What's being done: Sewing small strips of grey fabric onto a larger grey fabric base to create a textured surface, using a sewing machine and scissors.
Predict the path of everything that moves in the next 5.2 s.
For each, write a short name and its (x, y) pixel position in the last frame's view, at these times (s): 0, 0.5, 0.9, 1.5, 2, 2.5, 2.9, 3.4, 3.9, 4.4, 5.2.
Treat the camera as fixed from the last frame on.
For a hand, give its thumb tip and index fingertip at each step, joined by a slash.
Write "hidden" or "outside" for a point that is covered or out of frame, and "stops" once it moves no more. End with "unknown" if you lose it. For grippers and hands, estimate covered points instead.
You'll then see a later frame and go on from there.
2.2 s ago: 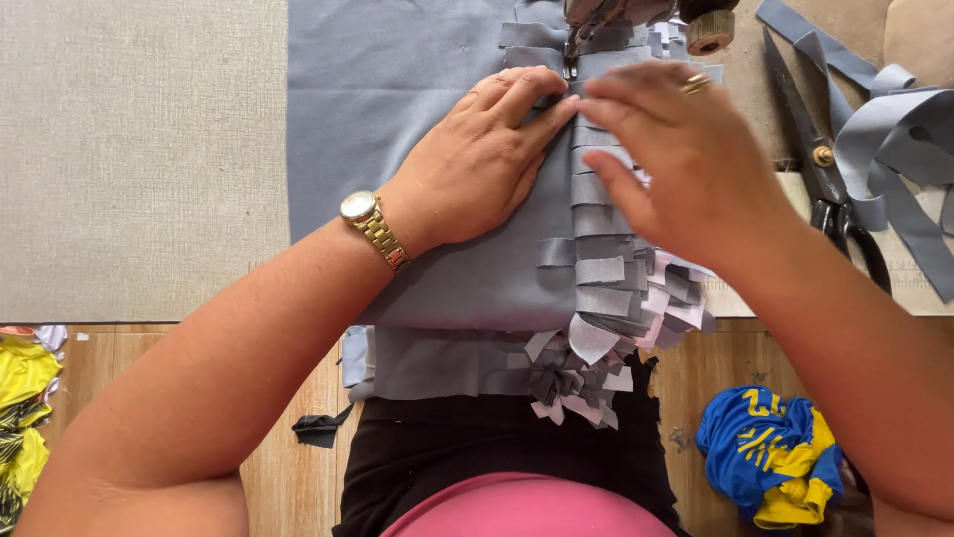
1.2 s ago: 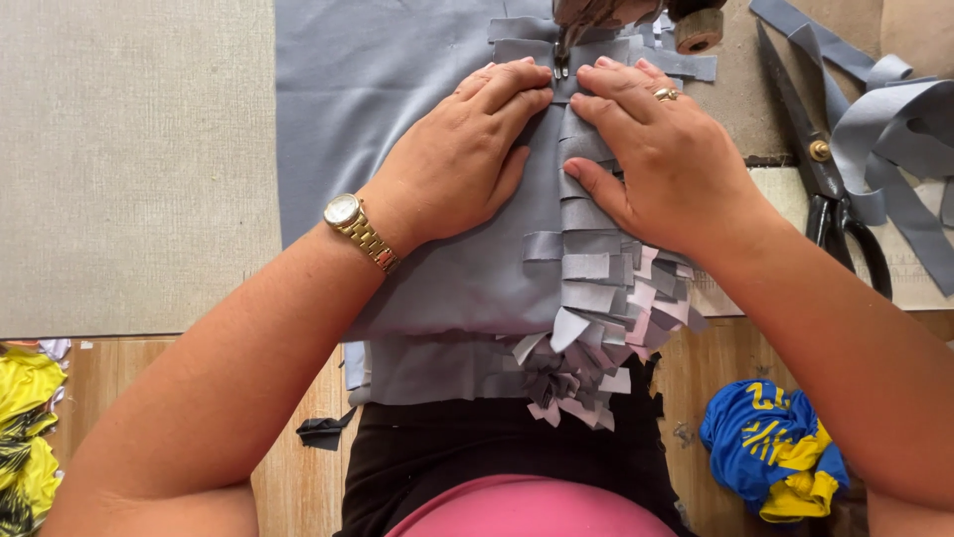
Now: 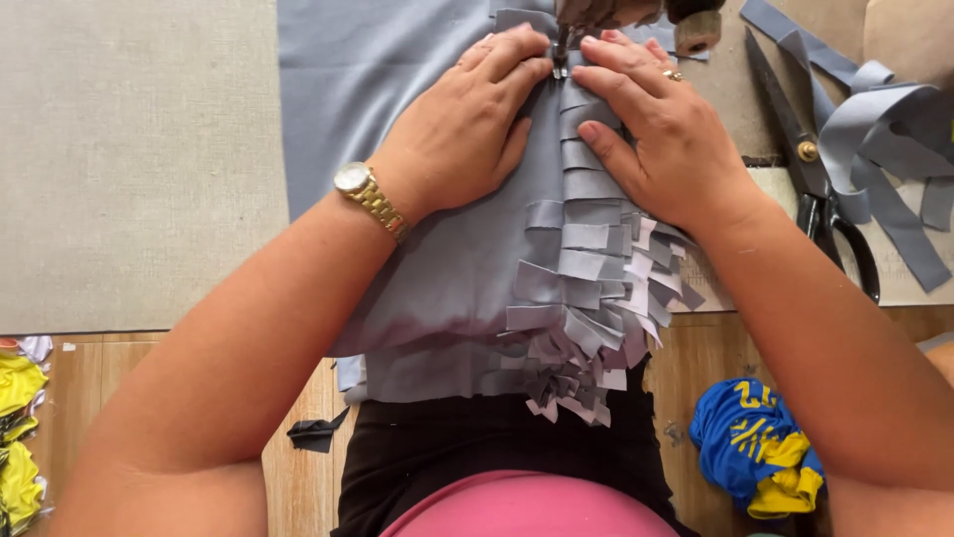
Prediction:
black tailor scissors: (809, 164) (809, 164) (809, 164) (809, 164) (809, 164) (809, 164) (809, 164) (809, 164) (801, 199) (759, 303) (733, 261)
left hand: (530, 122)/(547, 52) (513, 117)/(500, 29) (417, 162)/(385, 74) (434, 209)/(401, 126) (444, 216)/(408, 131) (445, 217)/(409, 131) (444, 215)/(419, 129) (564, 179)/(558, 173) (676, 193)/(676, 99) stops
right hand: (584, 124)/(578, 77) (509, 276)/(517, 184) (689, 311)/(664, 255) outside/(341, 523) (510, 293)/(563, 200) (506, 203)/(539, 107) (615, 292)/(665, 203) (833, 301)/(863, 268) (831, 298)/(813, 265) (854, 385)/(770, 385) (788, 319)/(737, 341)

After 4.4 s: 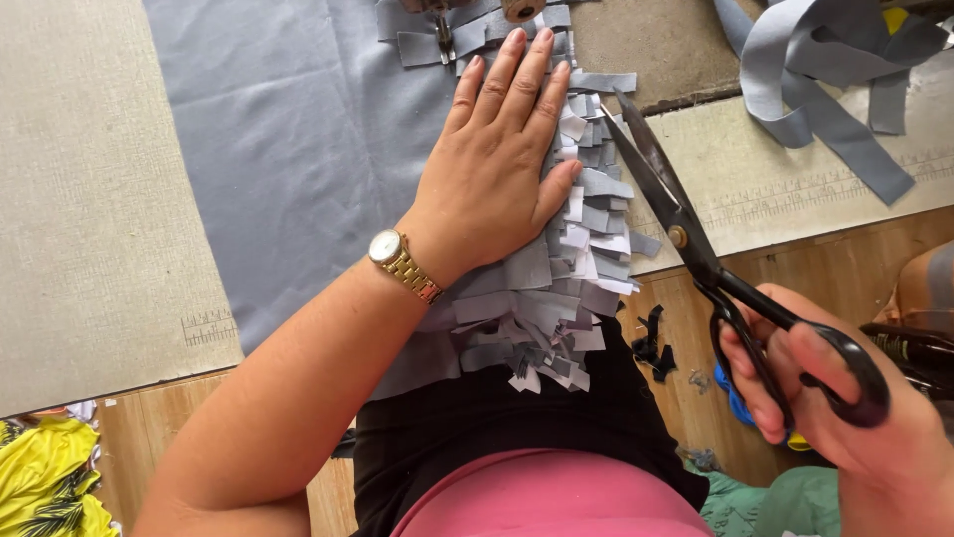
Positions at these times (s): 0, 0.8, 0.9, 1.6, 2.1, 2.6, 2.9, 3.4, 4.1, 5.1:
black tailor scissors: (696, 257) (661, 218) (661, 203) (635, 144) (612, 128) (732, 163) (806, 201) (861, 273) (709, 386) (687, 317)
left hand: (583, 162)/(569, 66) (585, 160)/(569, 63) (585, 160)/(569, 63) (591, 116)/(572, 9) (590, 118)/(569, 14) (611, 85)/(589, 53) (624, 64)/(621, 62) (710, 316)/(730, 289) (624, 288)/(637, 222) (618, 248)/(609, 156)
right hand: (798, 328)/(727, 337) (719, 270)/(682, 298) (729, 255)/(680, 289) (683, 186)/(664, 227) (622, 169)/(635, 206) (799, 234)/(742, 264) (887, 299)/(816, 302) (949, 407)/(850, 371) (766, 492)/(717, 484) (743, 406)/(702, 410)

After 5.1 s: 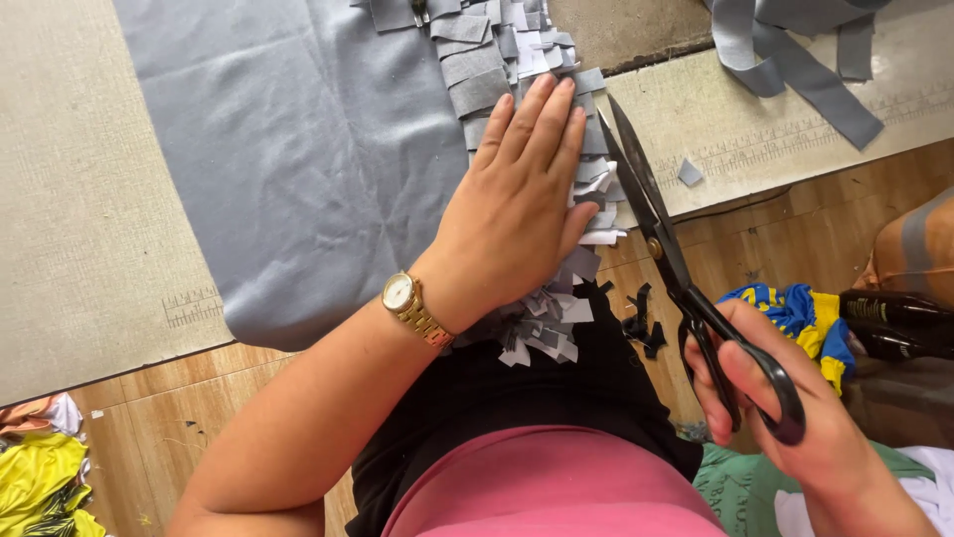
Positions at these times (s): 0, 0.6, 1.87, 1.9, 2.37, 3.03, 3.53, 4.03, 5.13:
black tailor scissors: (669, 265) (644, 214) (844, 228) (840, 230) (763, 148) (694, 64) (687, 56) stops
long grey fabric strip: (735, 30) (735, 30) (735, 30) (735, 30) (735, 30) (735, 30) (752, 41) (620, 361) (320, 211)
left hand: (599, 202)/(584, 109) (594, 199)/(584, 108) (577, 64)/(600, 72) (578, 63)/(601, 72) (716, 312)/(757, 265) (520, 359)/(542, 306) (534, 260)/(504, 169) (621, 457)/(589, 256) (174, 230)/(179, 227)
right hand: (727, 346)/(688, 357) (679, 291)/(677, 314) (875, 346)/(830, 323) (872, 345)/(825, 322) (765, 240)/(796, 219) (685, 176)/(718, 135) (753, 75)/(766, 56) (693, 472)/(666, 449) (505, 159)/(498, 159)

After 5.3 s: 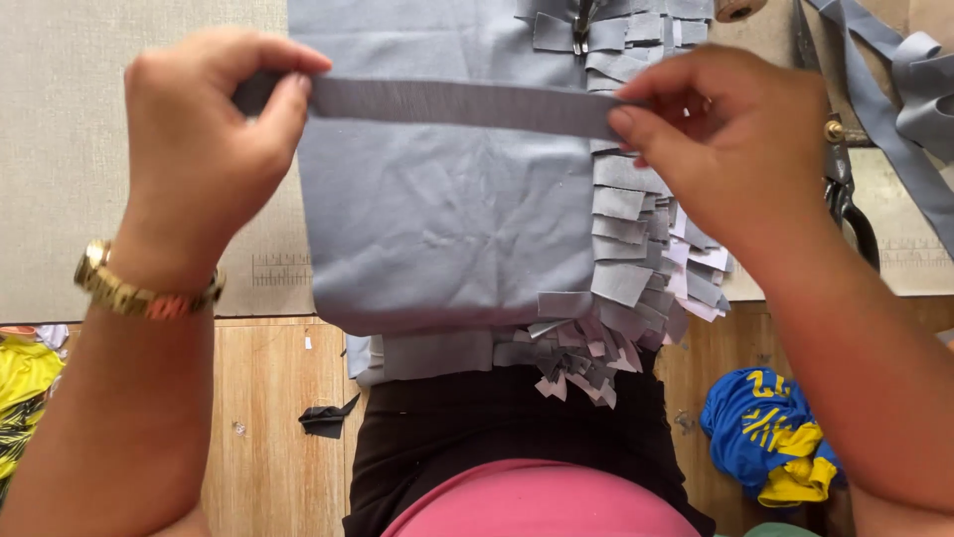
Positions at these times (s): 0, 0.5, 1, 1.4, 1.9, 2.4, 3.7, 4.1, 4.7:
long grey fabric strip: (440, 103) (449, 90) (446, 86) (442, 89) (437, 87) (436, 87) (422, 49) stops
left hand: (300, 76)/(321, 69) (564, 202)/(567, 88) (568, 154)/(571, 49) (563, 181)/(558, 74) (565, 179)/(578, 104) (556, 193)/(578, 102) (417, 58)/(403, 34) (418, 61)/(399, 26) (418, 61)/(393, 10)
right hand: (617, 114)/(624, 101) (610, 119)/(616, 114) (611, 117)/(601, 77) (604, 139)/(628, 53) (569, 176)/(621, 38) (605, 167)/(691, 57) (448, 274)/(482, 152) (519, 191)/(574, 82) (461, 239)/(489, 122)

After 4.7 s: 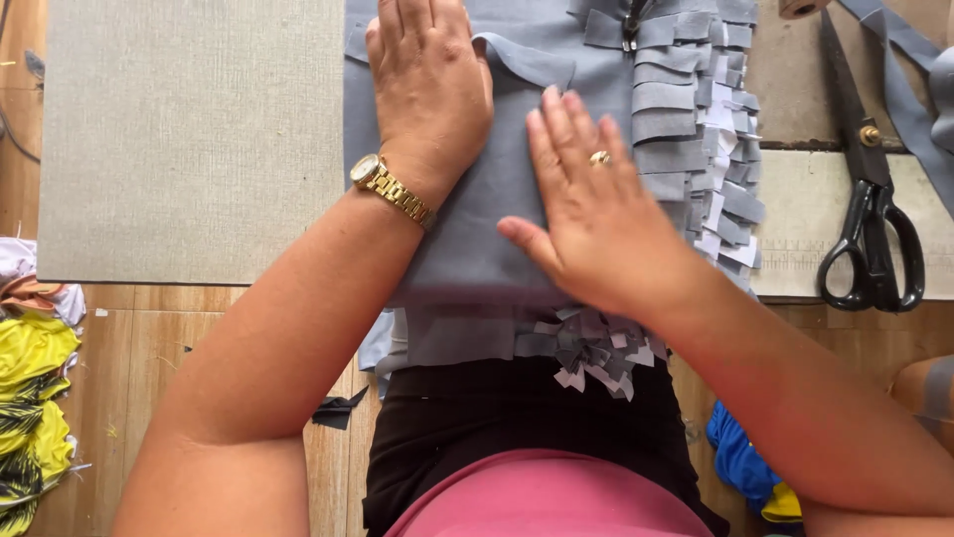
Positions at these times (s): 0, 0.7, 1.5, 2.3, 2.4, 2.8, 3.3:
long grey fabric strip: (480, 42) (484, 42) (530, 61) (539, 78) (532, 62) (549, 62) (538, 58)
left hand: (469, 51)/(450, 1) (477, 52)/(462, 21) (534, 72)/(550, 40) (492, 59)/(512, 65) (478, 51)/(506, 52) (576, 126)/(606, 72) (597, 162)/(620, 76)
right hand: (505, 220)/(539, 109) (527, 212)/(552, 104) (623, 149)/(632, 54) (654, 53)/(671, 67) (653, 53)/(666, 67) (655, 60)/(679, 72) (662, 41)/(682, 63)

